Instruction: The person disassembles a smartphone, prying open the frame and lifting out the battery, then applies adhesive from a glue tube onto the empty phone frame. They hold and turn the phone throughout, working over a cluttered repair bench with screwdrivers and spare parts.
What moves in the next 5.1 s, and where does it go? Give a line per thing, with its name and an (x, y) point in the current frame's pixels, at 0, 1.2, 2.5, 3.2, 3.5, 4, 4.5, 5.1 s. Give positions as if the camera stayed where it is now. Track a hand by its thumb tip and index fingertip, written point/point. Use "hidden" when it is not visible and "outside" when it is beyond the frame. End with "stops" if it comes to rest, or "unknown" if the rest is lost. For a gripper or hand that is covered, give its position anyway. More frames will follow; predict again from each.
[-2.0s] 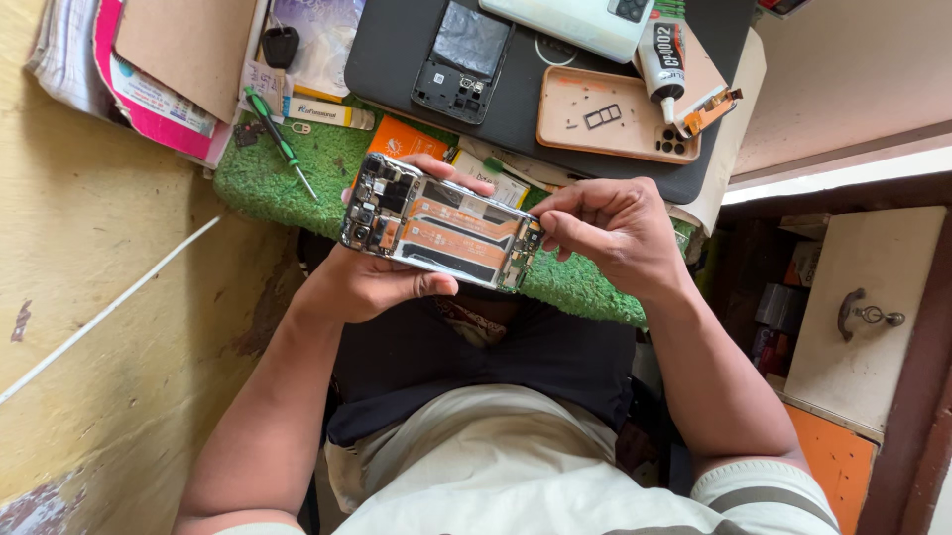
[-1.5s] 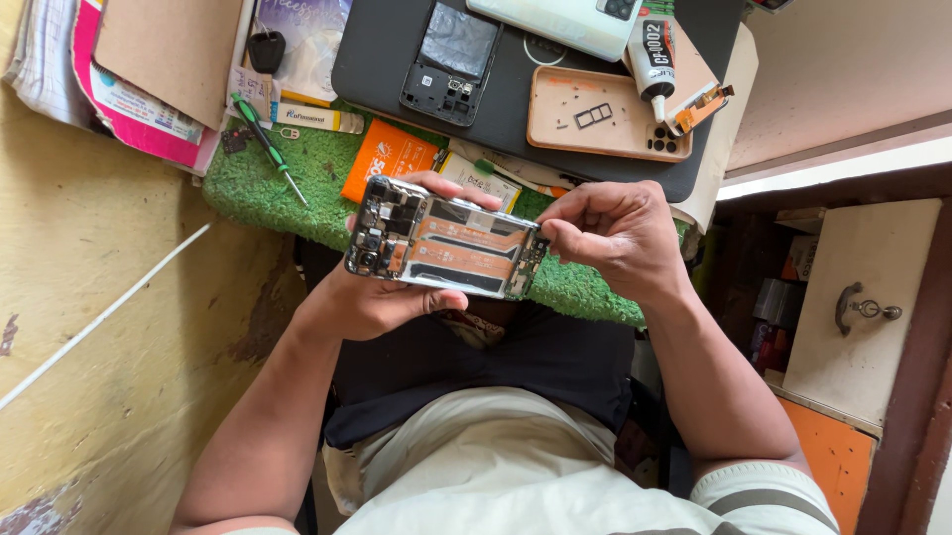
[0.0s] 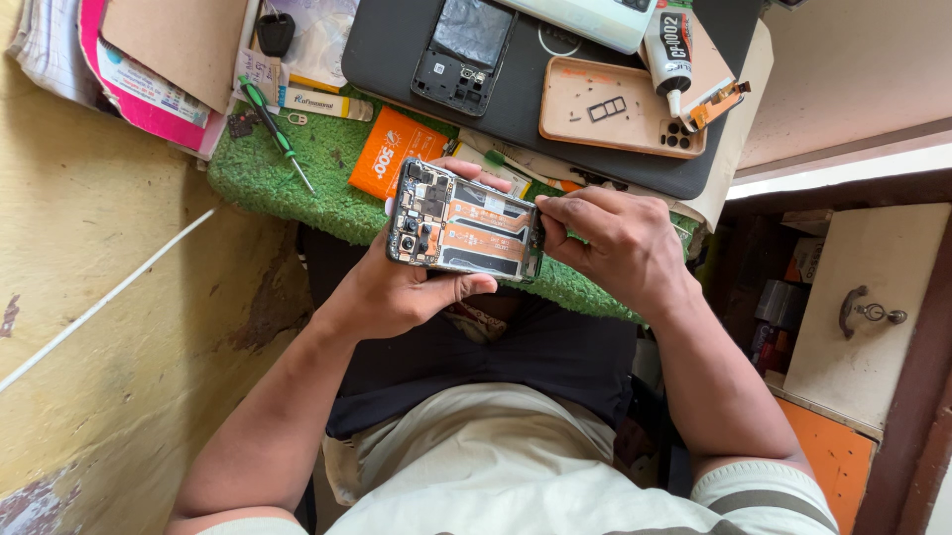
opened smartphone frame with orange flex cables: (464, 224) (469, 214) (474, 215) (466, 203) (467, 215) (476, 223) (482, 226) (553, 148)
replacement phone screen with teal back and printed front film: hidden hidden hidden hidden hidden hidden (477, 278) (481, 232)
left hand: (495, 289)/(483, 176) (485, 279)/(467, 150) (495, 282)/(467, 155) (490, 273)/(462, 148) (494, 285)/(466, 151) (503, 290)/(473, 159) (504, 296)/(474, 171) (498, 291)/(474, 170)
right hand: (546, 222)/(543, 201) (572, 268)/(560, 181) (542, 283)/(572, 183) (535, 266)/(590, 180) (538, 275)/(588, 196) (543, 278)/(600, 168) (547, 288)/(578, 191) (674, 236)/(617, 154)

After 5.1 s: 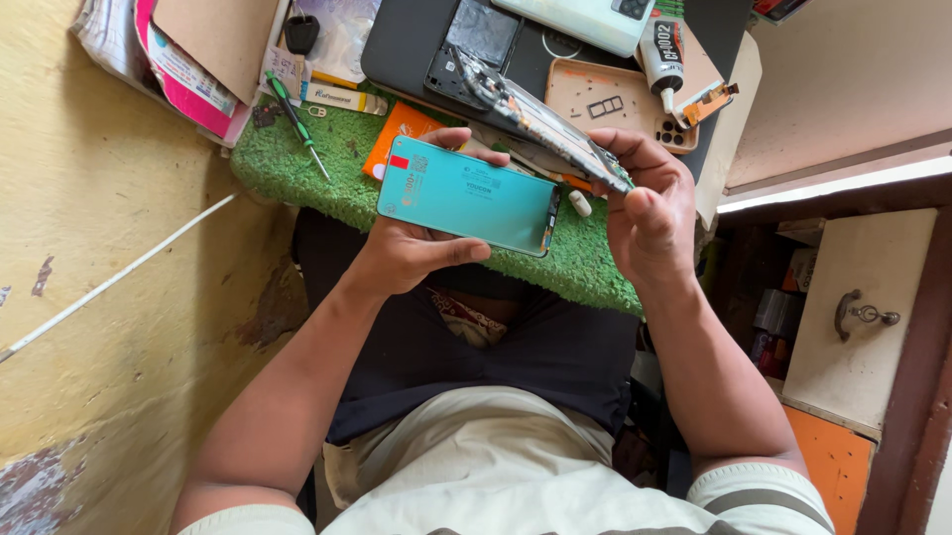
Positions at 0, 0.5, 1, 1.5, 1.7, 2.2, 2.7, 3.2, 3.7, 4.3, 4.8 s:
opened smartphone frame with orange flex cables: (538, 120) (598, 95) (513, 151) (531, 139) (495, 171) (472, 187) (466, 193) (466, 199) (458, 186) stops
replacement phone screen with teal back and printed front film: (469, 196) (465, 186) (467, 210) (466, 195) (454, 225) hidden hidden hidden hidden hidden (484, 165)
left hand: (483, 253)/(465, 138) (472, 230)/(456, 126) (480, 249)/(476, 179) (485, 243)/(474, 151) (483, 249)/(473, 159) (482, 259)/(466, 124) (476, 259)/(459, 138) (479, 263)/(458, 142) (473, 245)/(447, 129) (490, 211)/(461, 145) (480, 202)/(453, 107)
right hand: (643, 198)/(598, 133) (680, 204)/(621, 131) (591, 238)/(598, 139) (613, 230)/(607, 134) (571, 249)/(589, 152) (536, 260)/(566, 163) (519, 259)/(557, 165) (516, 253)/(565, 165) (519, 269)/(571, 139) (527, 219)/(516, 185) (555, 186)/(529, 165)

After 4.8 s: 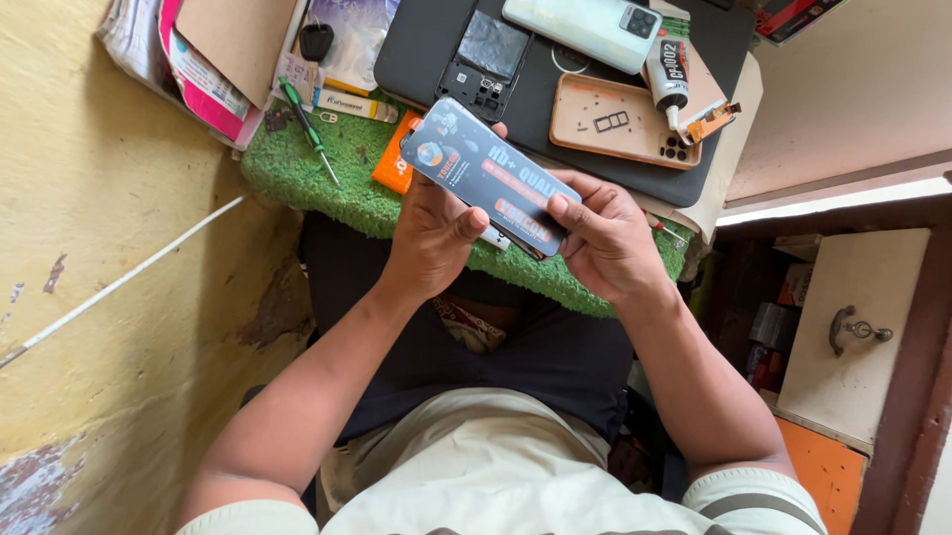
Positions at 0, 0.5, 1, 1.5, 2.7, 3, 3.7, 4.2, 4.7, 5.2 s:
opened smartphone frame with orange flex cables: (467, 197) (469, 201) (469, 197) (479, 197) (472, 177) (465, 171) (482, 197) (472, 196) (461, 197) (478, 189)
replacement phone screen with teal back and printed front film: (489, 177) (482, 174) (481, 175) (495, 185) (516, 148) (504, 155) (493, 183) (483, 180) (470, 182) hidden
left hand: (486, 214)/(461, 120) (486, 214)/(455, 121) (488, 209)/(457, 133) (511, 233)/(467, 137) (500, 220)/(450, 148) (502, 218)/(450, 155) (506, 229)/(432, 115) (501, 224)/(418, 103) (479, 202)/(418, 114) (489, 209)/(471, 148)
right hand: (558, 199)/(533, 178) (533, 260)/(532, 185) (535, 252)/(533, 181) (544, 260)/(533, 194) (549, 251)/(552, 186) (544, 255)/(545, 193) (539, 267)/(536, 205) (534, 289)/(524, 206) (550, 231)/(517, 193) (552, 217)/(545, 178)

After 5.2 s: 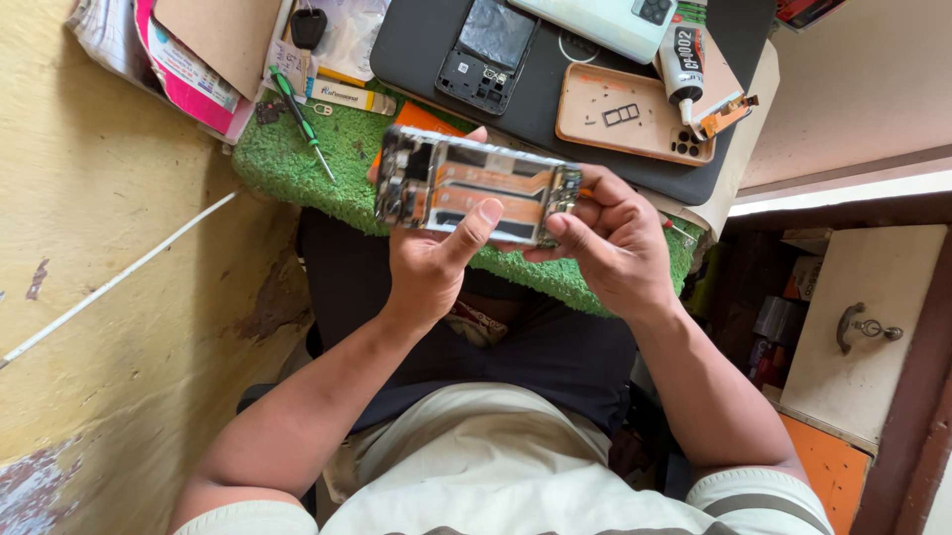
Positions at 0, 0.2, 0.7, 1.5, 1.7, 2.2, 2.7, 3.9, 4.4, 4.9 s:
opened smartphone frame with orange flex cables: (478, 189) (462, 201) (464, 217) (467, 234) (467, 236) (470, 243) (457, 258) (470, 261) stops
left hand: (489, 210)/(470, 145) (483, 205)/(469, 148) (486, 231)/(469, 161) (520, 318)/(479, 190) (527, 312)/(479, 195) (537, 314)/(496, 204) (538, 337)/(490, 221) (550, 341)/(498, 226) (561, 338)/(504, 214) (569, 330)/(504, 214)
right hand: (555, 218)/(548, 176) (549, 226)/(547, 164) (565, 231)/(564, 196) (600, 232)/(582, 218) (599, 236)/(574, 219) (586, 235)/(574, 223) (586, 246)/(580, 233) (581, 248)/(581, 233) (579, 249)/(573, 235) (579, 248)/(568, 234)

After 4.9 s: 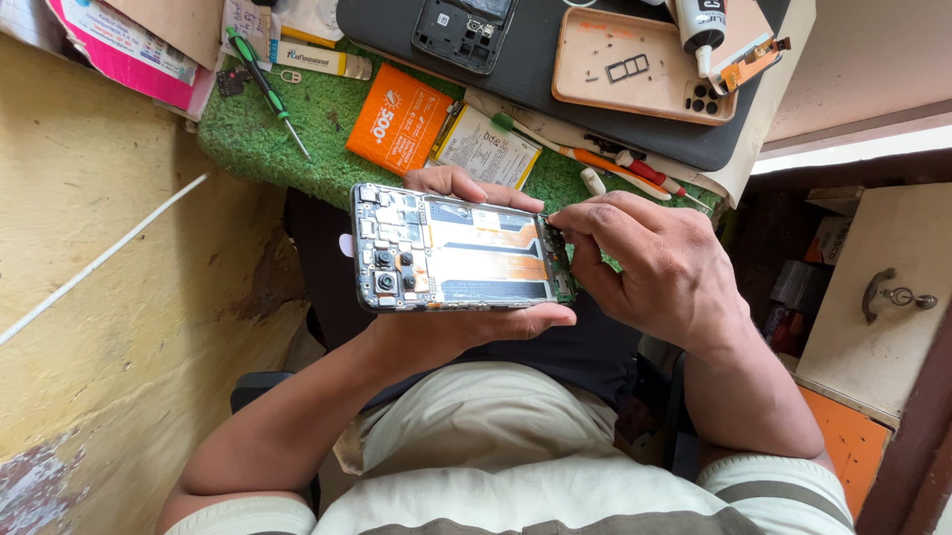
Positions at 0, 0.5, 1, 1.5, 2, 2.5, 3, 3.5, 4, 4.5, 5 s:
opened smartphone frame with orange flex cables: (461, 251) (469, 260) (477, 272) (454, 230) (479, 249) (488, 258) (492, 261) stops
left hand: (566, 325)/(490, 200) (567, 326)/(489, 213) (568, 322)/(506, 211) (516, 308)/(487, 186) (451, 312)/(516, 206) (441, 305)/(531, 218) (439, 305)/(533, 220) (439, 308)/(531, 220) (438, 307)/(533, 222) (439, 301)/(536, 229) (439, 308)/(535, 240)
right hand: (577, 233)/(564, 219) (575, 244)/(560, 219) (568, 261)/(553, 220) (611, 218)/(593, 208) (570, 299)/(579, 254) (562, 317)/(570, 270) (562, 300)/(573, 272) (563, 300)/(572, 273) (559, 296)/(572, 272) (562, 309)/(571, 276) (563, 317)/(573, 279)

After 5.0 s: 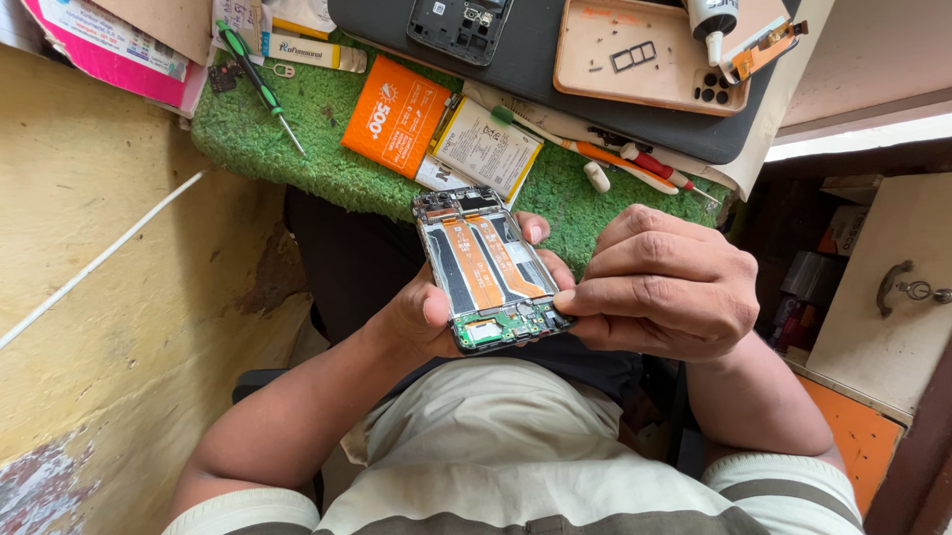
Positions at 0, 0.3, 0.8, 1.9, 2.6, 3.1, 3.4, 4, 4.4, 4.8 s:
opened smartphone frame with orange flex cables: (488, 267) (485, 270) (487, 272) (484, 273) (481, 271) (429, 294) (455, 306) (533, 268) (525, 269) (534, 269)
left hand: (429, 312)/(530, 240) (430, 314)/(535, 236) (426, 318)/(531, 246) (423, 323)/(527, 244) (428, 325)/(528, 239) (532, 354)/(472, 237) (549, 320)/(463, 259) (516, 265)/(515, 219) (511, 264)/(508, 232) (514, 279)/(511, 251)
right hand: (557, 321)/(567, 283) (555, 326)/(565, 292) (554, 333)/(564, 299) (550, 333)/(560, 291) (553, 321)/(565, 288) (585, 236)/(562, 178) (552, 253)/(546, 220) (567, 240)/(572, 205) (558, 258)/(559, 219) (560, 268)/(554, 236)

